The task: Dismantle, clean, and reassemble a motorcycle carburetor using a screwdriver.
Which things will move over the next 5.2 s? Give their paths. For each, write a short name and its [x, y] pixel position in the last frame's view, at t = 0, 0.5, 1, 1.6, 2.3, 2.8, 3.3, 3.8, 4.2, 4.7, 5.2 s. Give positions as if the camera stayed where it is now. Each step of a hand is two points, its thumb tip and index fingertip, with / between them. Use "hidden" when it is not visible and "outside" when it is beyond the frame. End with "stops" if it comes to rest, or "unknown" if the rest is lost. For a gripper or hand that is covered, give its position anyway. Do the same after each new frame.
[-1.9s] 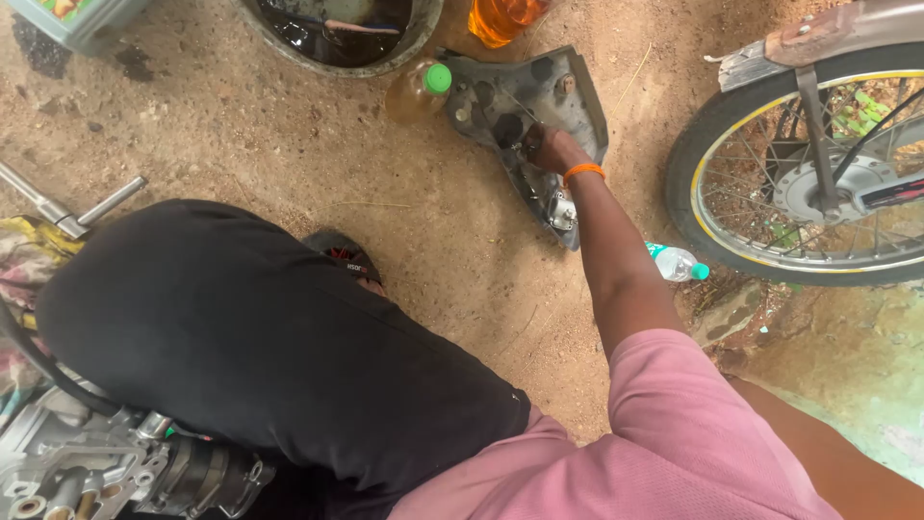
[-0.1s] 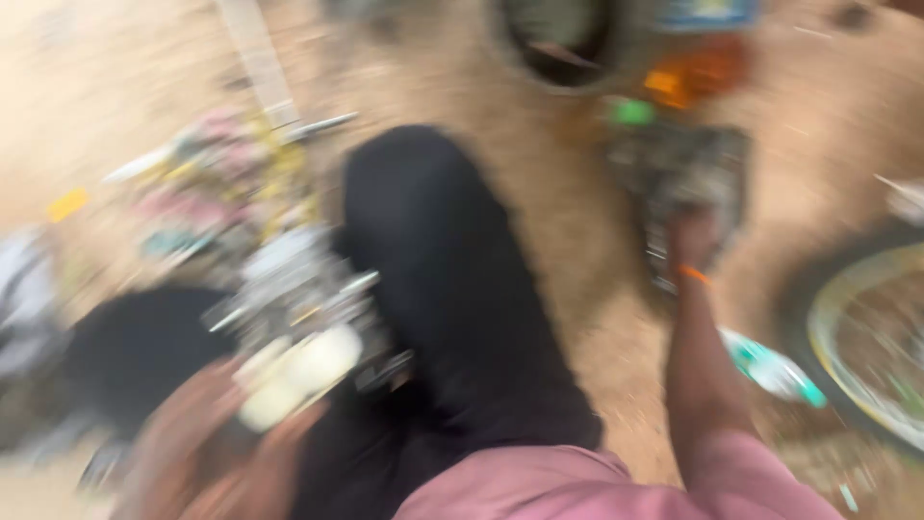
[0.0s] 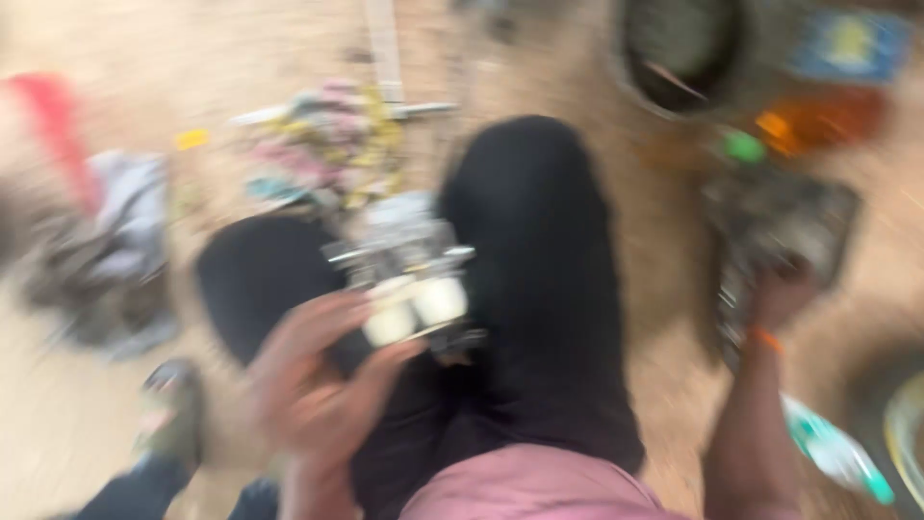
cream plastic carburetor float: [414, 309] [414, 327] [416, 327] [425, 332] [433, 331] [431, 328] [438, 332] [443, 333] [426, 315] [424, 309] [401, 256]
thin metal float pin: hidden [674, 218] [485, 298] [459, 298] [459, 296] [455, 295] [458, 297] [455, 305] hidden hidden hidden
left hand: [410, 349]/[357, 315] [411, 359]/[374, 326] [414, 360]/[380, 324] [421, 363]/[392, 323] [429, 364]/[398, 322] [428, 362]/[398, 322] [433, 365]/[404, 323] [437, 366]/[410, 325] [422, 349]/[389, 312] [422, 345]/[388, 306] [398, 291]/[367, 250]
right hand: [763, 270]/[780, 256] [691, 195]/[701, 189] [508, 286]/[505, 271] [491, 288]/[501, 264] [483, 290]/[506, 274] [486, 292]/[507, 275] [486, 292]/[517, 278] [478, 299]/[493, 286] [470, 308]/[460, 269] [469, 310]/[456, 257] [437, 283]/[436, 249]

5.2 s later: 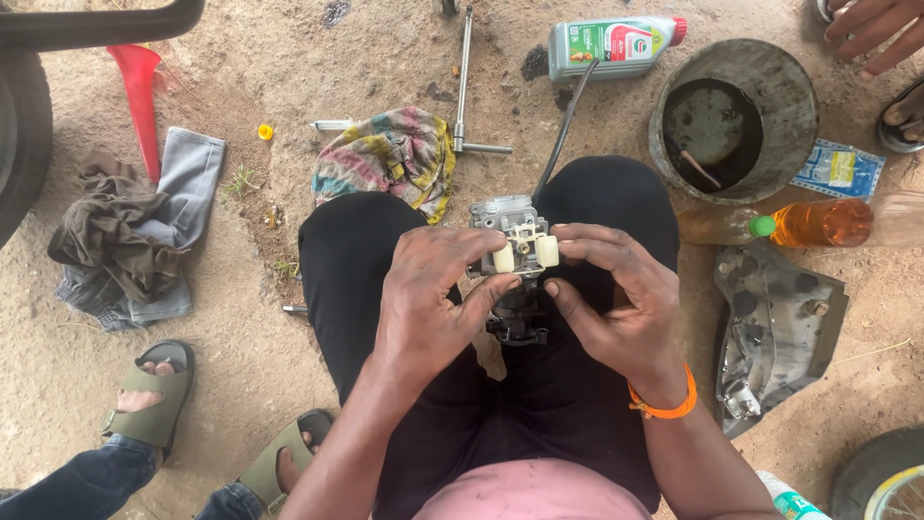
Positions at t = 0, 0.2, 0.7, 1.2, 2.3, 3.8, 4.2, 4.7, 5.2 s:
metal carburetor body with black hose: [513, 260] [513, 260] [513, 260] [513, 260] [513, 260] [502, 263] [502, 264] [500, 265] [481, 271]
cream plastic carburetor float: [524, 251] [524, 252] [519, 252] [518, 248] [519, 247] [519, 245] [518, 245] [517, 245] [503, 247]
left hand: [511, 282]/[497, 239] [510, 281]/[498, 239] [506, 280]/[496, 240] [506, 279]/[497, 240] [504, 277]/[495, 237] [509, 278]/[501, 235] [514, 282]/[500, 232] [494, 258]/[473, 220] [464, 252]/[439, 222]
right hand: [545, 283]/[563, 250] [545, 276]/[561, 248] [542, 268]/[552, 243] [542, 262]/[550, 239] [542, 263]/[547, 238] [525, 278]/[539, 225] [529, 275]/[540, 225] [519, 314]/[545, 200] [511, 335]/[504, 209]

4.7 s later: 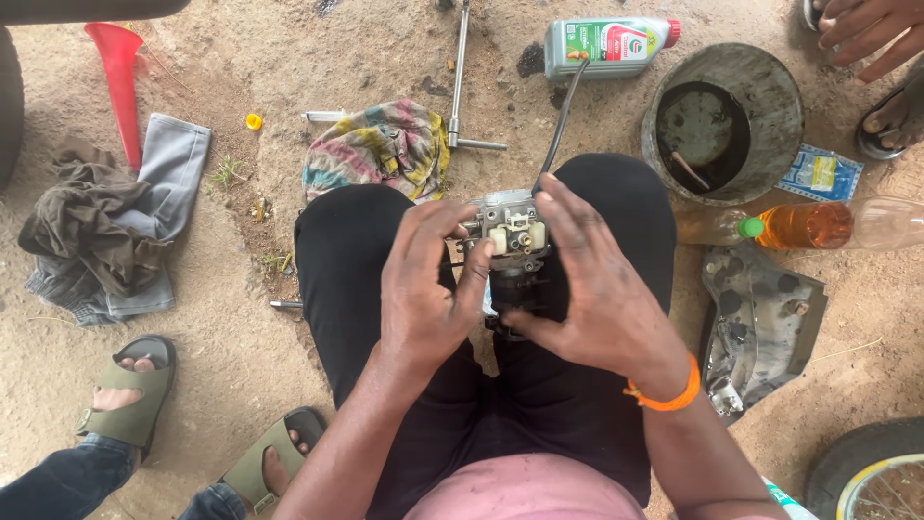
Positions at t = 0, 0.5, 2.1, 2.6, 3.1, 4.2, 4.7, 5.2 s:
metal carburetor body with black hose: [511, 248] [501, 248] hidden [373, 243] [419, 231] [405, 227] stops
cream plastic carburetor float: [517, 235] [503, 237] hidden [357, 228] hidden [421, 219] stops
left hand: [493, 248]/[473, 209] [464, 241]/[440, 210] unknown
right hand: [516, 305]/[547, 190] [507, 326]/[506, 198] [762, 331]/[772, 334] [749, 318]/[762, 322] [713, 315]/[708, 317] [375, 215]/[367, 204] stops

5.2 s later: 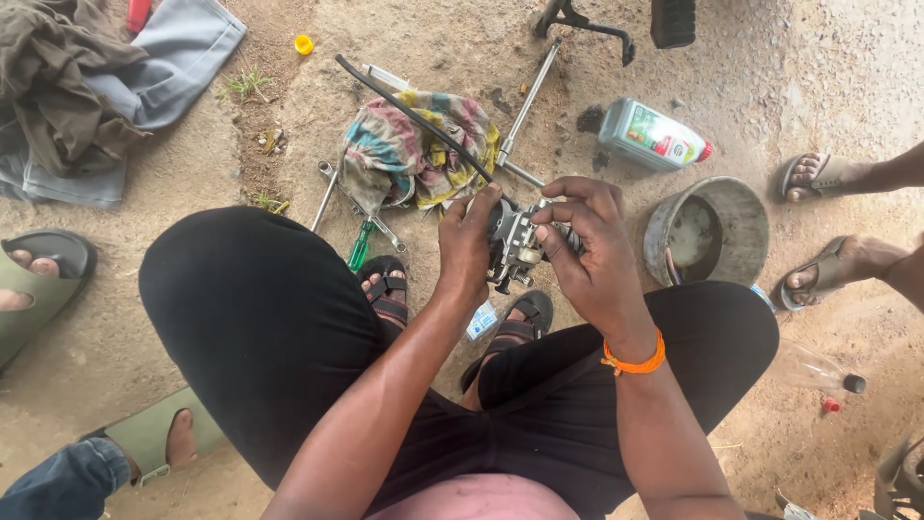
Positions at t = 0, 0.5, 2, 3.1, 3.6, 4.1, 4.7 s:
metal carburetor body with black hose: [513, 240] [515, 238] [517, 233] [575, 170] [593, 194] [615, 223] [536, 200]
cream plastic carburetor float: [528, 246] [531, 245] hidden [584, 161] hidden hidden [530, 199]
green-handled screwdriver: [361, 240] [361, 240] [361, 240] hidden hidden hidden [736, 337]
left hand: [491, 187]/[498, 199] [493, 186]/[497, 199] [492, 180]/[499, 191] [523, 127]/[551, 136] unknown
right hand: [538, 234]/[538, 221] [539, 230]/[543, 217] [539, 221]/[545, 218] [547, 175]/[553, 163] unknown

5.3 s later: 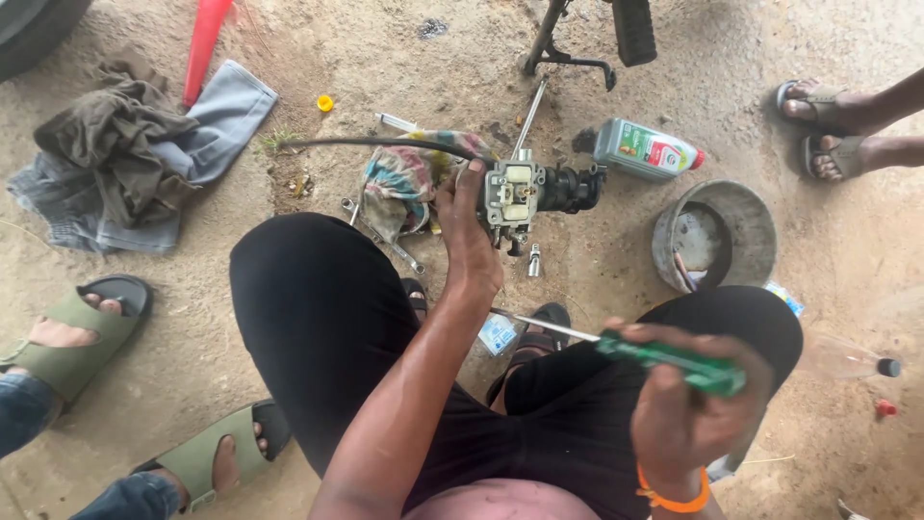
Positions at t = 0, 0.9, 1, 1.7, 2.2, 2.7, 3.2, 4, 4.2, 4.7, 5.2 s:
metal carburetor body with black hose: [520, 194] [548, 222] [549, 219] [546, 222] [543, 220] [540, 221] stops
cream plastic carburetor float: [515, 192] [556, 219] [557, 218] [552, 219] [549, 216] [543, 215] [542, 217] stops
green-handled screwdriver: [614, 344] [740, 258] [736, 255] [715, 220] [703, 204] [687, 181] [683, 187] [687, 186] [689, 179] [691, 191] [684, 200]
left hand: [477, 170]/[465, 166] [528, 185]/[494, 184] [531, 186]/[493, 186] [526, 187]/[495, 189] [525, 186]/[488, 192] [513, 184]/[499, 198] [515, 188]/[490, 202] stops
right hand: [669, 360]/[700, 342] [825, 281]/outside [820, 277]/outside [796, 247]/[897, 208] [786, 201]/[899, 165] [759, 179]/[857, 126] [749, 172]/[842, 120] [742, 172]/[867, 119] [782, 178]/[866, 116] [782, 198]/[858, 138] [773, 191]/[859, 134]

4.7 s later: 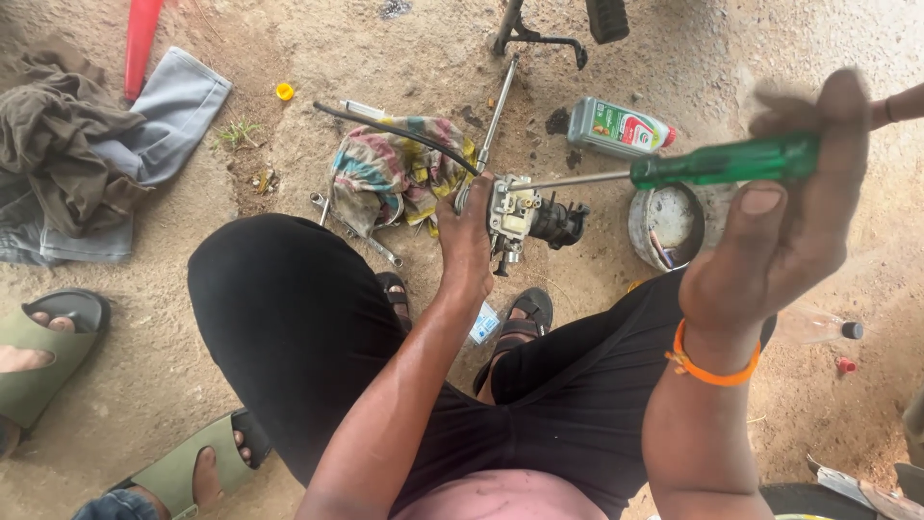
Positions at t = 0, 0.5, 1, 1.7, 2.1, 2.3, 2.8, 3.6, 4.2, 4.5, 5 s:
metal carburetor body with black hose: [514, 214] [512, 214] [512, 213] [497, 211] [475, 189] [475, 190] [466, 190] [445, 179] [504, 133] [501, 139] [539, 170]
cream plastic carburetor float: [517, 209] [515, 209] [516, 210] [509, 229] hidden hidden hidden [459, 190] [496, 151] [492, 160] [515, 220]
green-handled screwdriver: [657, 172] [650, 182] [661, 189] [645, 273] [646, 271] [648, 278] [636, 272] [621, 262] [548, 250] [510, 245] [448, 235]
left hand: [486, 179]/[462, 189] [486, 177]/[459, 188] [489, 175]/[461, 181] [502, 189]/[450, 158] [489, 181]/[427, 143] [490, 186]/[427, 143] [485, 185]/[431, 144] [436, 166]/[390, 141] [457, 101]/[475, 84] [464, 92]/[488, 70] [501, 147]/[529, 66]
right hand: [749, 176]/[825, 104] [740, 168]/[825, 101] [741, 179]/[793, 153] [656, 306]/[657, 266] [650, 298]/[654, 267] [655, 303]/[659, 272] [647, 308]/[650, 262] [625, 285]/[629, 262] [452, 235]/[455, 220] [416, 204]/[429, 193] [642, 152]/[634, 149]

